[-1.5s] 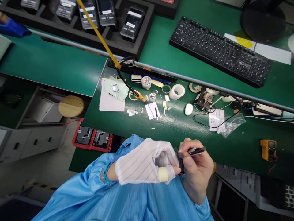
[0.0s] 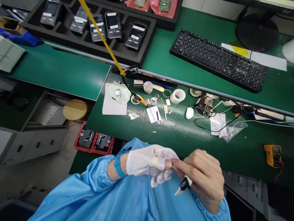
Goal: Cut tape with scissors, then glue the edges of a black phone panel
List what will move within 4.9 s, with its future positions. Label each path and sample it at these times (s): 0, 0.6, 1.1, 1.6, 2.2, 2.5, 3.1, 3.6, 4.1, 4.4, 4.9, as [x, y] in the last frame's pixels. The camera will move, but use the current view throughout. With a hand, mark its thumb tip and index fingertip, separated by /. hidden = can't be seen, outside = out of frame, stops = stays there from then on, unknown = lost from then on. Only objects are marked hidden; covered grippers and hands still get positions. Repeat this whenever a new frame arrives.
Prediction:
black tweezers with white tips: [185, 185] [182, 162] [179, 162] [179, 163] [179, 163] [179, 164] [184, 165] [182, 167] [181, 167] [183, 171] [182, 170]
small clear plastic film: [171, 163] [173, 158] hidden hidden hidden hidden hidden hidden hidden hidden [176, 168]
left hand: [174, 165]/[171, 168] [180, 158]/[168, 158] [182, 158]/[168, 161] [180, 155]/[168, 163] [179, 157]/[168, 165] [184, 161]/[167, 166] [191, 176]/[171, 172] [191, 176]/[169, 168] [191, 178]/[170, 170] stops
right hand: [172, 159]/[169, 161] [180, 168]/[171, 160] [177, 166]/[169, 157] [177, 167]/[168, 157] [178, 167]/[169, 159] [177, 169]/[167, 159] [185, 170]/[171, 161] [179, 175]/[168, 158] [180, 173]/[168, 157] [182, 179]/[169, 158] [180, 176]/[168, 157]

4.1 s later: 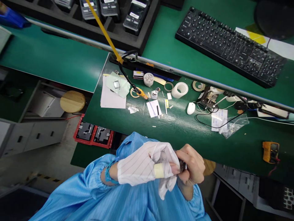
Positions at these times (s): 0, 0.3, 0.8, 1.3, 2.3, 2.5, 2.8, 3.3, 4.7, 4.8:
left hand: [195, 180]/[172, 168] [193, 182]/[172, 171] [194, 180]/[171, 169] [191, 174]/[172, 173] [194, 192]/[171, 172] [191, 184]/[172, 172] [187, 181]/[172, 171] [187, 188]/[171, 169] [194, 185]/[170, 175] [193, 182]/[170, 173]
right hand: [182, 173]/[169, 154] [184, 179]/[170, 156] [182, 176]/[169, 154] [185, 180]/[170, 154] [183, 174]/[169, 150] [183, 175]/[169, 149] [183, 174]/[168, 151] [180, 173]/[166, 150] [181, 171]/[165, 150] [182, 170]/[165, 150]

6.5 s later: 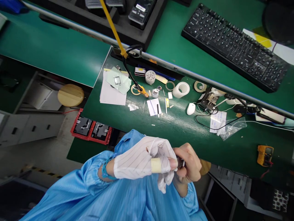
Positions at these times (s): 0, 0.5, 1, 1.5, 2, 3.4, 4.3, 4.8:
black tweezers with white tips: [181, 163] [181, 162] [191, 159] [188, 153] [193, 158] [186, 159] [185, 160] [185, 166]
small clear plastic film: hidden hidden [179, 161] [175, 156] [173, 157] [178, 159] [179, 161] hidden
left hand: [189, 176]/[168, 166] [194, 188]/[169, 181] [195, 189]/[168, 170] [191, 176]/[170, 172] [181, 152]/[170, 149] [190, 156]/[172, 162] [189, 161]/[171, 166] [188, 163]/[171, 167]
right hand: [177, 170]/[167, 147] [180, 170]/[167, 150] [199, 168]/[172, 148] [184, 151]/[175, 153] [178, 149]/[179, 160] [181, 162]/[173, 143] [183, 164]/[173, 144] [180, 172]/[172, 148]

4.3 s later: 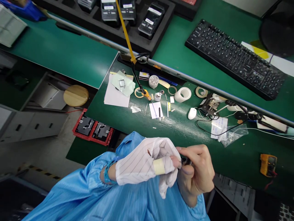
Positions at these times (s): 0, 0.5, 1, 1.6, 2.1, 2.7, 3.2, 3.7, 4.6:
black tweezers with white tips: [186, 161] [186, 167] [186, 167] [186, 167] [185, 166] [186, 166] [185, 168] [185, 168] [187, 170]
left hand: [191, 159]/[173, 166] [189, 161]/[172, 167] [190, 161]/[173, 166] [190, 162]/[171, 167] [194, 181]/[171, 167] [196, 182]/[172, 167] [189, 162]/[172, 169] [186, 163]/[170, 168] [189, 165]/[173, 169]
right hand: [184, 165]/[174, 145] [181, 173]/[174, 149] [182, 172]/[174, 150] [180, 170]/[174, 149] [183, 168]/[172, 148] [187, 172]/[173, 150] [183, 173]/[172, 148] [182, 173]/[171, 150] [188, 176]/[173, 152]

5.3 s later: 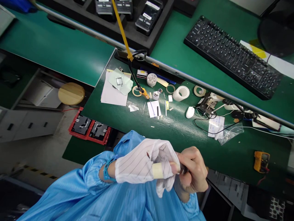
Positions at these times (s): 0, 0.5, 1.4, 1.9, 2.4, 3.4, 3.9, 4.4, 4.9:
left hand: [189, 165]/[169, 169] [188, 168]/[169, 171] [189, 168]/[170, 171] [184, 174]/[171, 173] [191, 191]/[169, 177] [185, 191]/[168, 172] [191, 194]/[172, 176] [188, 195]/[171, 175] [185, 197]/[167, 174]

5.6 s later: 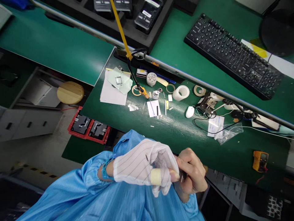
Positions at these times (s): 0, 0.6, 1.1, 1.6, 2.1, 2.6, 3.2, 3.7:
black tweezers with white tips: [183, 176] [186, 171] [196, 154] [207, 155] [196, 147] [189, 153] [180, 158] [178, 159]
small clear plastic film: hidden hidden [179, 165] [182, 159] [182, 150] [175, 149] [174, 160] [173, 162]
left hand: [184, 200]/[166, 176] [189, 193]/[170, 178] [185, 180]/[172, 168] [181, 164]/[183, 158] [160, 138]/[172, 145] [180, 160]/[170, 141] [187, 168]/[168, 164] [180, 157]/[167, 164]
right hand: [184, 179]/[168, 155] [189, 171]/[170, 154] [202, 153]/[196, 147] [200, 147]/[195, 149] [183, 138]/[181, 140] [198, 152]/[172, 144] [180, 164]/[168, 153] [178, 163]/[168, 152]

